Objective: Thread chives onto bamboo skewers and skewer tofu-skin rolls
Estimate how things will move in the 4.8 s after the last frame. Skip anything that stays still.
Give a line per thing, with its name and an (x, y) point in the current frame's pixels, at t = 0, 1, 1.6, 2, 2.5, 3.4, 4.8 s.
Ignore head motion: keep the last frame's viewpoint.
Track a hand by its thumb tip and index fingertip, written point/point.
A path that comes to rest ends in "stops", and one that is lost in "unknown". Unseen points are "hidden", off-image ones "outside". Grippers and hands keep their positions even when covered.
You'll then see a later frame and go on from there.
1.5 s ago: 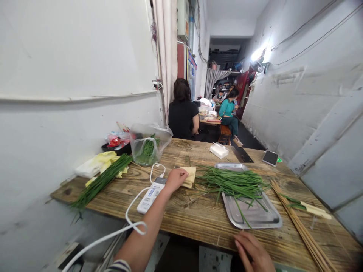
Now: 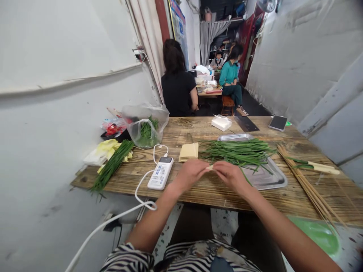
tofu-skin sheet: (210, 168) (210, 181) (210, 185) stops
small bunch of chives: hidden hidden hidden hidden (265, 157) (232, 173) (242, 193)
left hand: (209, 173)/(210, 171) (211, 206)/(212, 185) (206, 201)/(208, 183) (204, 200)/(207, 183) (221, 182)/(226, 172) (245, 179)/(248, 176) (239, 193)/(243, 193)
right hand: (215, 172)/(211, 174) (218, 200)/(214, 195) (256, 164)/(255, 162) (259, 161)/(258, 164) (271, 157)/(268, 159) (258, 189)/(251, 177) (254, 199)/(254, 203)

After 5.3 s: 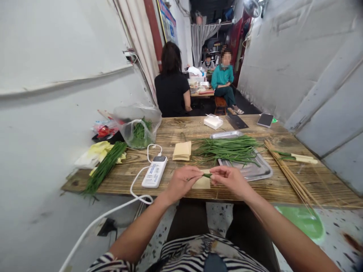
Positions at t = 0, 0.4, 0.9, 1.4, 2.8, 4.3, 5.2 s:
tofu-skin sheet: (202, 182) (202, 182) (196, 173) (197, 175) (198, 175) stops
small bunch of chives: (204, 175) (195, 180) (195, 182) (196, 185) (171, 181) hidden hidden
left hand: (201, 176)/(205, 175) (197, 181)/(200, 181) (197, 186)/(201, 186) (197, 190)/(200, 187) (196, 184)/(200, 183) (197, 183)/(199, 185) (198, 180)/(198, 185)
right hand: (210, 177)/(211, 173) (206, 180)/(206, 183) (208, 183)/(206, 187) (208, 189)/(209, 192) (210, 180)/(208, 184) (206, 183)/(207, 189) (207, 183)/(208, 186)

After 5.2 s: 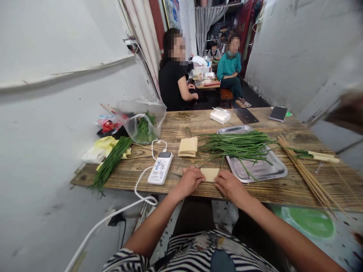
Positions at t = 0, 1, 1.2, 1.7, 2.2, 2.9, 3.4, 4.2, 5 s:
left hand: (206, 179)/(205, 183) (212, 182)/(208, 187) (211, 182)/(209, 187) (211, 181)/(210, 186) (209, 180)/(209, 183) (208, 181)/(209, 185) (209, 181)/(209, 184) (211, 185)/(210, 188) (209, 187)/(209, 190)

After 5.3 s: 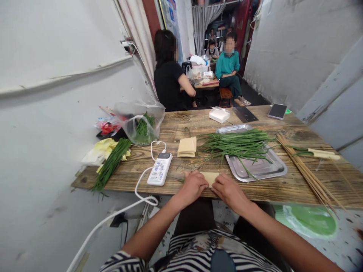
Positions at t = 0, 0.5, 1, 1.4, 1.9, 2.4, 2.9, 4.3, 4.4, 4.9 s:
left hand: (209, 185)/(209, 190) (208, 183)/(209, 186) (205, 190)/(209, 185) (207, 189)/(209, 186) (209, 185)/(208, 186) (208, 186)/(209, 186) (210, 181)/(208, 186) (209, 182)/(210, 181) (208, 184)/(210, 181) (208, 178)/(209, 181)
right hand: (212, 188)/(215, 192) (212, 186)/(212, 190) (211, 185)/(215, 192) (212, 183)/(215, 192) (212, 186)/(213, 188) (212, 183)/(215, 190) (214, 185)/(213, 187) (213, 182)/(213, 183) stops

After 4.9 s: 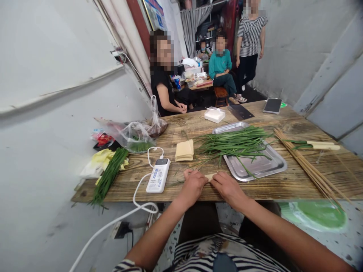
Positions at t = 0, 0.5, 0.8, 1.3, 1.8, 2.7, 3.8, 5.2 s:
bamboo skewer with tofu-skin chive rolls: (322, 145) (322, 145) (322, 145) (322, 145) (322, 145) (322, 145) (281, 183) (216, 195)
left hand: (207, 180)/(209, 184) (207, 182)/(209, 180) (206, 184)/(209, 181) (208, 181)/(208, 180) (208, 179)/(210, 177) stops
right hand: (212, 185)/(212, 186) (212, 183)/(211, 184) (212, 183)/(211, 182) (212, 180)/(211, 179) (213, 179)/(211, 177) (317, 160)/(312, 155) (301, 211)/(298, 208) (228, 210)/(232, 216)

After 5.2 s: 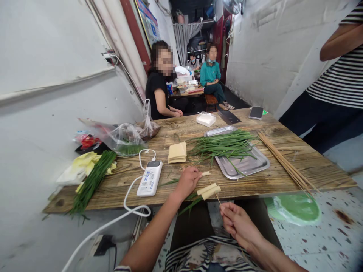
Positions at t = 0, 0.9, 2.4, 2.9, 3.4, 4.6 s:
small bunch of chives: (174, 181) (174, 181) (171, 185) (170, 183) (170, 181) (168, 185)
bamboo skewer with tofu-skin chive rolls: (209, 191) (209, 190) (208, 186) (207, 184) (207, 181) (206, 180)
left hand: (202, 174)/(203, 177) (202, 175)/(204, 177) (203, 174)/(207, 173) (203, 175)/(207, 173) (204, 175)/(207, 174) (201, 189)/(197, 172)
right hand: (221, 205)/(224, 212) (218, 205)/(222, 209) (216, 200)/(219, 205) (216, 203)/(216, 206) (216, 200)/(216, 210) (215, 201)/(217, 209)

